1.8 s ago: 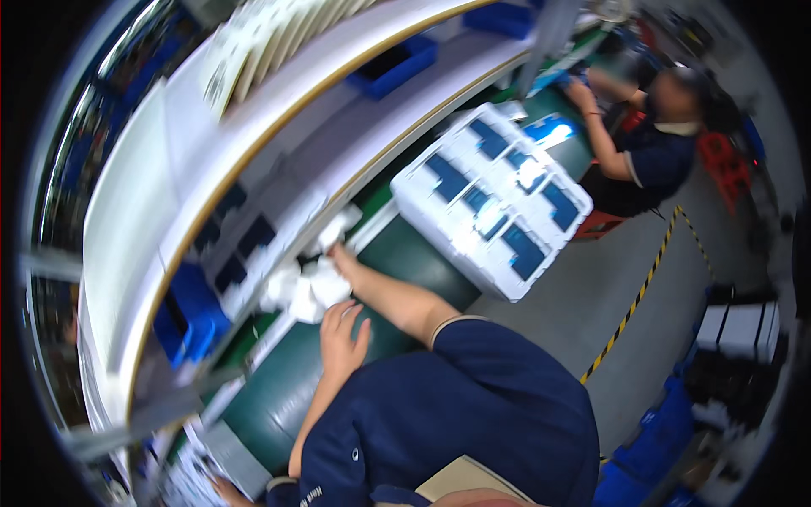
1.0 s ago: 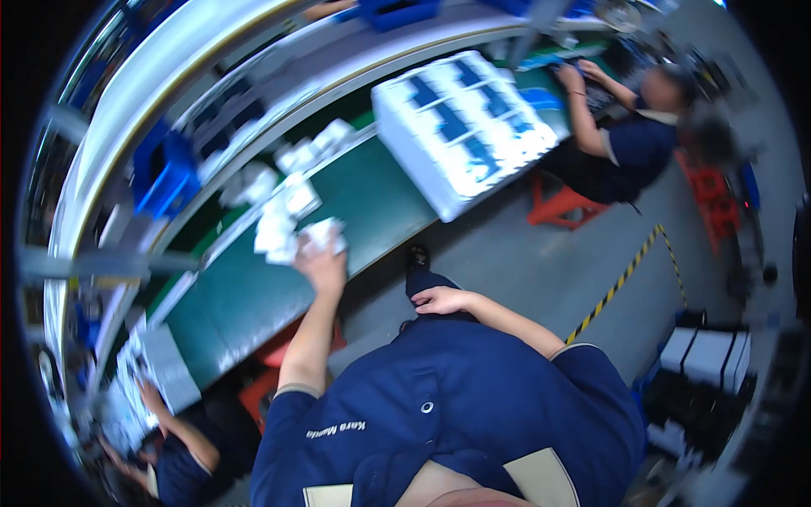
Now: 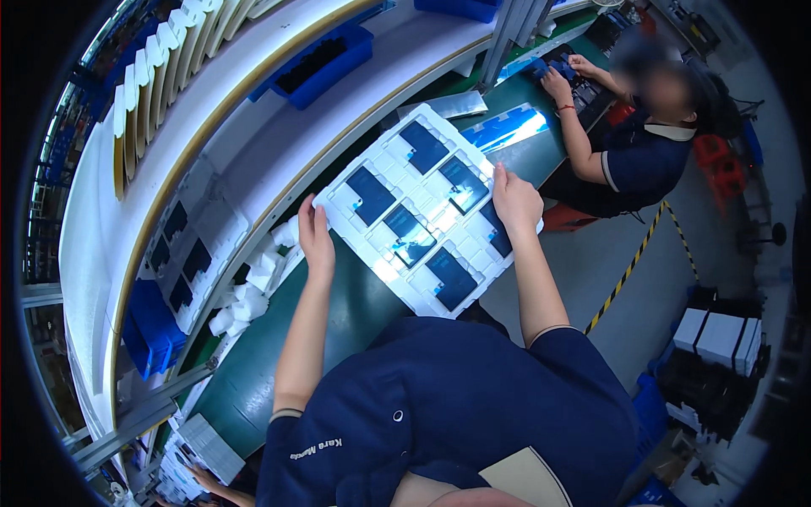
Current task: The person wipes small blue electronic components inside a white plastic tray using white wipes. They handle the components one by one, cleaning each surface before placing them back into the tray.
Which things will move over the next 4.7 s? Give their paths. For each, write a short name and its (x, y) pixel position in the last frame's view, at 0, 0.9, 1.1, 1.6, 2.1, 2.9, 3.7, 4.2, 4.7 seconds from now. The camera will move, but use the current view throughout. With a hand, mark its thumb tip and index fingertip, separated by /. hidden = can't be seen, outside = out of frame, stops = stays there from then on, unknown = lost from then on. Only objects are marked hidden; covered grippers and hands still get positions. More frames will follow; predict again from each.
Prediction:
white plastic tray of blue components: (424, 212) (440, 225) (438, 227) (426, 212) (427, 202) (352, 306) (318, 331) stops
stack of white plastic trays: (424, 218) (426, 226) (428, 228) (424, 213) (423, 206) (432, 195) stops
bunch of white wipes: (243, 307) (243, 307) (243, 307) (243, 307) (243, 307) (243, 307) (243, 307) (250, 296) (254, 365)
small blue electronic component: (370, 194) (369, 238) (371, 250) (388, 264) (397, 260) (327, 371) (308, 376) stops
small blue electronic component: (423, 146) (403, 170) (396, 180) (360, 200) (361, 197) (287, 314) (275, 341) (262, 348) (262, 348)
left hand: (320, 207)/(312, 196) (314, 225)/(311, 216) (324, 248)/(321, 242) (375, 287)/(356, 278) (384, 282)/(351, 274) (314, 381)/(306, 368) (304, 372)/(289, 371) (268, 302)/(262, 295) (262, 376)/(260, 354)
right hand: (500, 164)/(504, 182) (502, 194)/(534, 186) (496, 203)/(521, 193) (479, 140)/(482, 123) (474, 135)/(471, 122) (382, 250)/(380, 210) (346, 291)/(352, 263) (341, 316)/(339, 295) (270, 351)/(266, 333)

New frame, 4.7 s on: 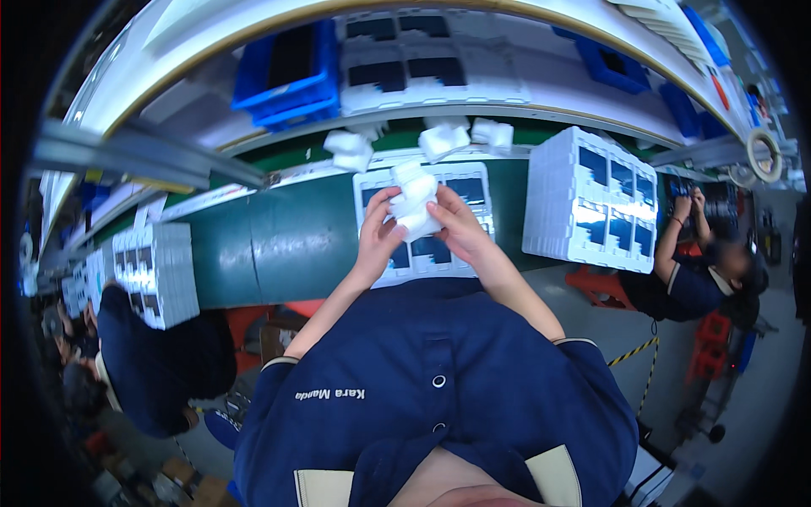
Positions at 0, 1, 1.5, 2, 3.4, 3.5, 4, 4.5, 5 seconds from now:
bunch of white wipes: (414, 203) (405, 239) (394, 240) (411, 260) (384, 247) (388, 253) (404, 277) (401, 280) (395, 283)
left hand: (402, 221)/(406, 199) (415, 248)/(402, 240) (394, 251)/(367, 222) (395, 284)/(377, 232) (400, 269)/(393, 214) (391, 265)/(390, 220) (404, 279)/(405, 231) (401, 276)/(402, 236) (398, 277)/(396, 252)
right hand: (429, 204)/(422, 186) (435, 225)/(414, 210) (402, 247)/(410, 205) (426, 282)/(418, 228) (439, 253)/(439, 213) (440, 259)/(442, 216) (437, 278)/(424, 239) (432, 282)/(423, 264) (420, 285)/(407, 273)

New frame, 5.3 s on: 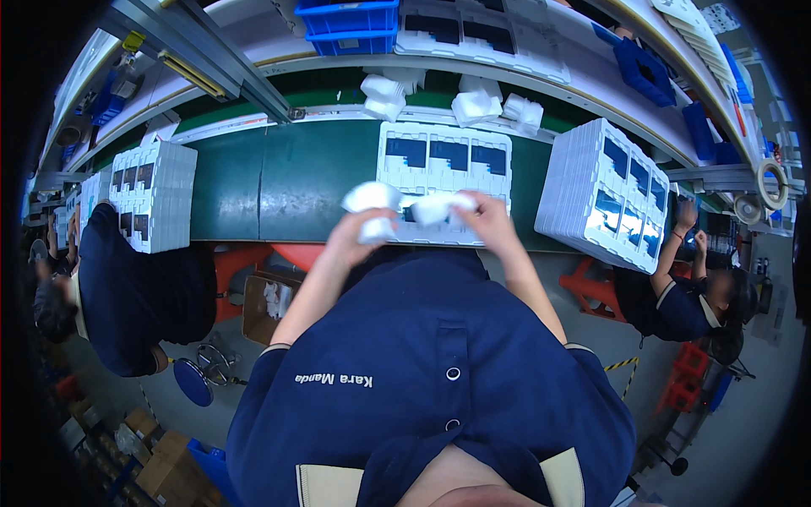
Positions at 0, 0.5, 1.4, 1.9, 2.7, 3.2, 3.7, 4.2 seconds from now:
bunch of white wipes: (438, 207) (438, 192) (405, 211) (376, 189) (393, 205) (383, 229) (380, 209) (334, 210)
bunch of white wipes: (373, 207) (323, 164) stops
small blue electronic component: (397, 210) (397, 210) (397, 210) (397, 210) (412, 208) (409, 228) (399, 216) (402, 203)
thin white wipe sheet: hidden hidden hidden (413, 201) (441, 203) (405, 210) (408, 201) hidden
left hand: (383, 212)/(387, 206) (454, 212)/(438, 147) (408, 226)/(415, 216) (391, 191)/(390, 184) (388, 211)/(386, 196) (389, 230)/(389, 226) (394, 220)/(392, 218) (348, 209)/(346, 208)
right hand: (456, 209)/(455, 198) (439, 195)/(440, 172) (414, 210)/(416, 187) (423, 202)/(425, 193) (442, 197)/(447, 192) (416, 209)/(423, 203) (415, 244)/(401, 219) (418, 227)/(412, 209)

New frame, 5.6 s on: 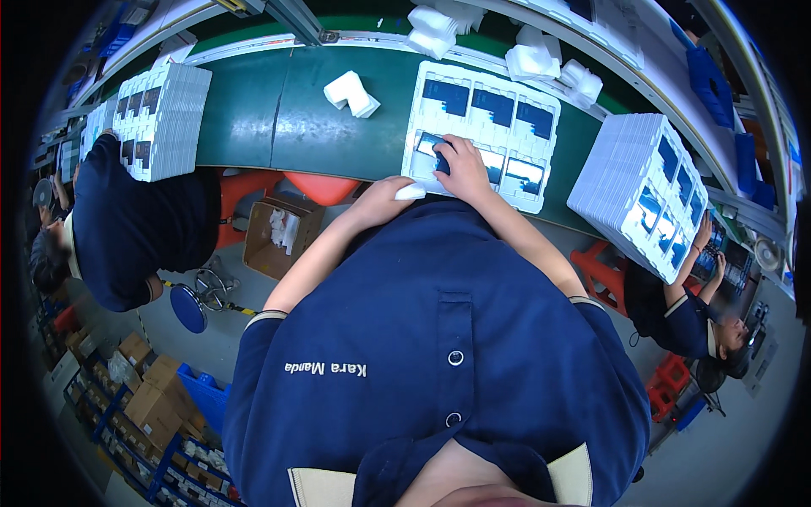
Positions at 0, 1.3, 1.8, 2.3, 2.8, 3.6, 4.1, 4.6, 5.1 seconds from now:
bunch of white wipes: (409, 191) (425, 188) (426, 177) (419, 174) (421, 178) (397, 155) (406, 130) (429, 109) (416, 123)
small blue electronic component: (432, 147) (432, 156) (457, 137) (455, 161) (430, 150) (436, 161) (442, 168) stops
small blue electronic component: (446, 96) (446, 96) (446, 96) (446, 96) (446, 96) (443, 105) (445, 106) (445, 106) (437, 120)
thin white wipe sheet: hidden hidden hidden hidden hidden hidden (433, 151) (483, 115) (446, 109)
left hand: (411, 202)/(416, 182) (413, 199)/(430, 176) (415, 199)/(429, 168) (412, 188)/(417, 159) (411, 190)/(417, 164) (403, 155)/(409, 153) (414, 135)/(414, 128) (414, 119)/(421, 94) (413, 124)/(416, 115)
right hand: (438, 174)/(437, 150) (439, 178)/(435, 155) (457, 163)/(457, 138) (469, 180)/(453, 157) (441, 172)/(429, 144) (446, 176)/(448, 151) (448, 151)/(447, 138) (493, 113)/(497, 107) (465, 107)/(469, 103)

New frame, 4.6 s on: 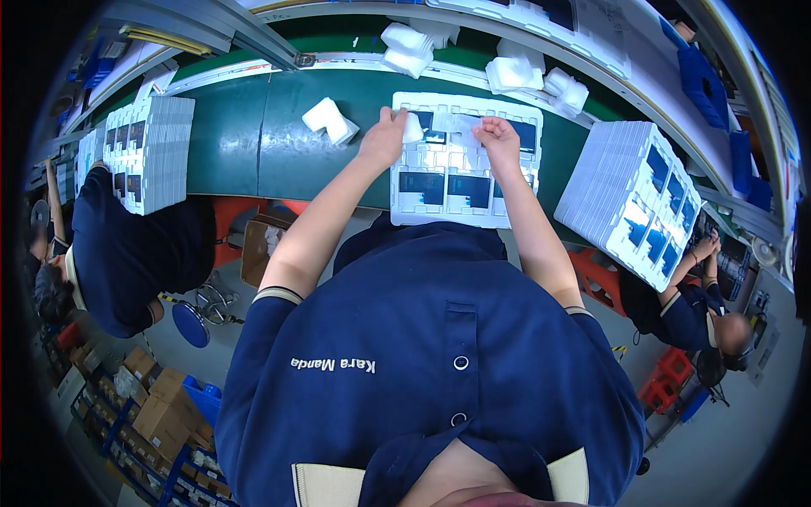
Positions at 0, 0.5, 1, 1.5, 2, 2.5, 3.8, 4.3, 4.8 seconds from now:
bunch of white wipes: (411, 128) (397, 145) (383, 154) (401, 142) (442, 156) (418, 178) (394, 268) (394, 320) (392, 326)
small blue electronic component: (427, 125) (417, 141) (412, 161) (425, 156) (471, 121) (422, 123) (412, 122) stops
thin white wipe sheet: (465, 131) (428, 126) (420, 129) (422, 123) (425, 127) hidden hidden hidden hidden
left hand: (396, 139)/(402, 113) (394, 146)/(396, 136) (388, 162)/(387, 152) (399, 156)/(404, 140) (427, 171)/(428, 142) (407, 193)/(406, 165) (399, 278)/(392, 260) (401, 326)/(391, 316) (400, 330)/(390, 323)
right hand: (474, 129)/(479, 122) (447, 123)/(451, 119) (435, 128)/(444, 115) (445, 174)/(432, 147) (463, 146)/(483, 110) (429, 147)/(425, 107) (421, 140)/(411, 108) (437, 141)/(416, 111) (433, 139)/(414, 104)

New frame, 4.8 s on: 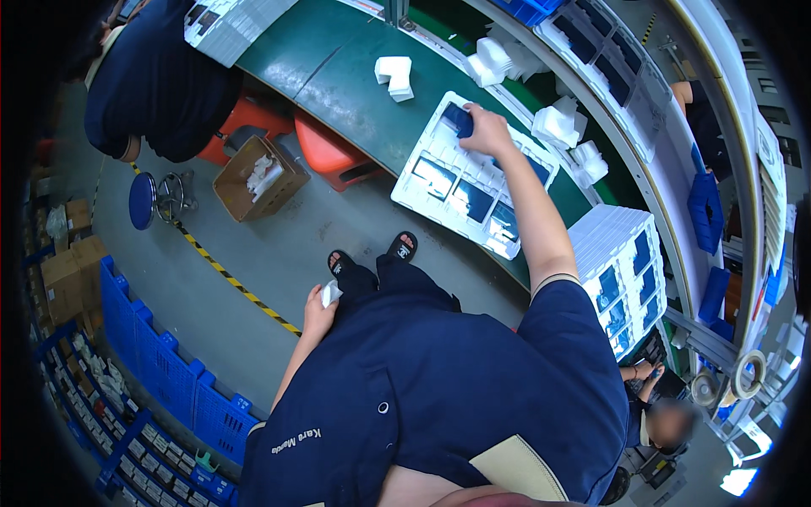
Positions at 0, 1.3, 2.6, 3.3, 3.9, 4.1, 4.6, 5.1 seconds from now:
bunch of white wipes: (329, 294) (455, 155) (457, 150) (449, 146) (392, 170) (362, 222) (326, 279) (284, 290)
small blue electronic component: (459, 120) (508, 109) (474, 129) (458, 122) stops
left hand: (335, 301)/(328, 290) (440, 166)/(456, 137) (443, 150)/(452, 140) (438, 156)/(444, 139) (388, 174)/(395, 158) (357, 226)/(363, 213) (326, 273)/(336, 272) (284, 285)/(289, 286)
right hand: (465, 143)/(467, 109) (490, 124)/(511, 106) (483, 155)/(480, 128) (463, 145)/(460, 120) (463, 151)/(462, 125) (465, 150)/(461, 129) (338, 202)/(337, 192) (368, 152)/(382, 166)

